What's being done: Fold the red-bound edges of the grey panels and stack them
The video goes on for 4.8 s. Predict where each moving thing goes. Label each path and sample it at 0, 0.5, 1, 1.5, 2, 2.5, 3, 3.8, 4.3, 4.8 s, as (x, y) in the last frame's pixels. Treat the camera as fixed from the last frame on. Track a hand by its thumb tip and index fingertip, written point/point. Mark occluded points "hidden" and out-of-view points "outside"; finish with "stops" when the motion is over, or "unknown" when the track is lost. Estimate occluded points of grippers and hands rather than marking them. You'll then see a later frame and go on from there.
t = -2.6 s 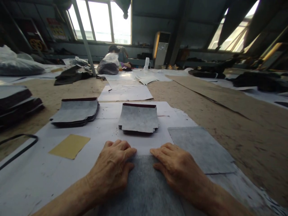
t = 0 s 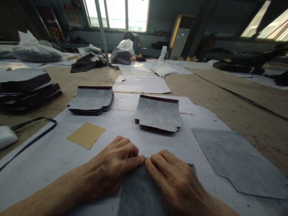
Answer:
grey panel with dark red backing: (148, 192) (147, 190) (143, 186) (153, 191) (188, 199) (188, 192) (187, 190) (184, 190) (181, 190) (179, 183)
left hand: (132, 160)/(147, 163) (124, 159)/(142, 159) (109, 171)/(130, 168) (112, 166)/(128, 170) (179, 159)/(189, 159) (185, 166)/(200, 169) (185, 167)/(198, 171) (168, 161)/(177, 156) (174, 163)/(176, 170) (160, 147)/(158, 156)
right hand: (155, 169)/(145, 168) (151, 168)/(140, 161) (154, 176)/(132, 159) (156, 178)/(142, 161) (228, 197)/(205, 175) (222, 191)/(199, 170) (219, 190)/(198, 172) (224, 176)/(204, 163) (189, 166)/(188, 175) (203, 157)/(202, 166)

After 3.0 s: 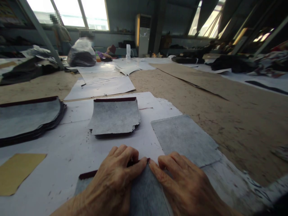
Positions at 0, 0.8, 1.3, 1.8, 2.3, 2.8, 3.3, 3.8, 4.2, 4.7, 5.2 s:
grey panel with dark red backing: (137, 193) (132, 196) (129, 197) (125, 190) (116, 139) (115, 115) stops
grey panel with dark red backing: (184, 140) (184, 140) (184, 140) (184, 140) (184, 140) (184, 140) (184, 140) (183, 137) (184, 137) (146, 174) (85, 198)
left hand: (133, 168)/(149, 166) (118, 168)/(128, 158) (120, 170)/(127, 175) (105, 157)/(107, 167) (48, 120)/(57, 125) (97, 133)/(102, 118) (105, 135)/(111, 123) (101, 138)/(103, 116) (97, 138)/(99, 121) (98, 139)/(103, 128) (80, 168)/(94, 155)
right hand: (165, 179)/(150, 167) (168, 163)/(152, 157) (136, 167)/(138, 175) (145, 153)/(148, 161) (127, 103)/(133, 109) (124, 96)/(127, 97) (138, 91)/(141, 90) (193, 167)/(185, 155) (186, 168)/(185, 166) outside/(120, 215) outside

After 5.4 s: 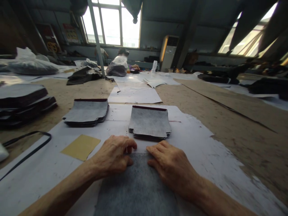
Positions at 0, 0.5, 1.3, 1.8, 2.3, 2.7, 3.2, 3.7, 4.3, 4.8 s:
grey panel with dark red backing: (136, 185) (140, 186) (134, 184) (131, 184) (130, 185) (125, 183) (128, 182) (143, 185) (147, 182) (151, 181)
left hand: (125, 157)/(136, 151) (129, 156)/(141, 160) (122, 154)/(136, 145) (120, 155)/(133, 157) (121, 158)/(133, 158) (109, 158)/(125, 158) (99, 149)/(113, 153) (145, 149)/(153, 145) (143, 156)/(155, 153) (144, 159)/(160, 164)
right hand: (153, 157)/(146, 152) (155, 162)/(147, 157) (155, 161)/(146, 158) (154, 164)/(145, 159) (151, 166)/(135, 159) (152, 166)/(135, 161) (151, 166)/(136, 164) (152, 171)/(142, 167) (179, 157)/(168, 149) (180, 170)/(165, 163)

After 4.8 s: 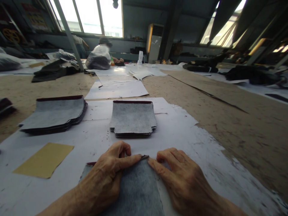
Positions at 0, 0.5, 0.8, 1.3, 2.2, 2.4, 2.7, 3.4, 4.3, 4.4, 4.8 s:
grey panel with dark red backing: (131, 189) (132, 190) (132, 188) (133, 188) (130, 194) (129, 196) (109, 201) (93, 193) (92, 196) (91, 197) (90, 199)
left hand: (125, 163)/(144, 165) (127, 170)/(147, 164) (126, 171)/(151, 157) (122, 180)/(148, 157) (122, 177)/(138, 159) (121, 171)/(137, 144) (89, 158)/(103, 147) (70, 168)/(86, 164) (62, 182)/(83, 175) (62, 182)/(84, 173) (64, 176)/(82, 171)
right hand: (165, 169)/(149, 162) (165, 170)/(149, 163) (165, 169)/(148, 163) (169, 163)/(152, 154) (170, 168)/(150, 159) (179, 162)/(162, 155) (167, 157)/(154, 153) (101, 164)/(87, 164) (97, 169)/(83, 166) (100, 164)/(84, 160) (98, 173)/(89, 181)

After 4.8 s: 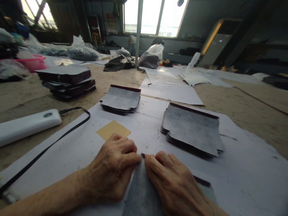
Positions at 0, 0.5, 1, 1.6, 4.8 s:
grey panel with dark red backing: (154, 195) (156, 190) (151, 190) (166, 191) (189, 118)
left hand: (135, 159)/(146, 163) (142, 156)/(143, 148) (145, 161)/(144, 169) (137, 147)/(139, 152) (147, 155)/(141, 158)
right hand: (159, 172)/(146, 173) (163, 162)/(161, 166) (156, 170)/(150, 169) (190, 157)/(195, 168) (130, 90)/(131, 87)

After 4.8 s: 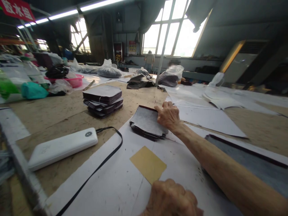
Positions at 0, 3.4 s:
stack of red-edged grey panels: (148, 122) (226, 147)
stack of red-edged grey panels: (254, 173) (196, 142)
left hand: (191, 207)/(187, 212) (165, 111)/(164, 124)
right hand: (158, 113)/(159, 110) (221, 140)/(214, 131)

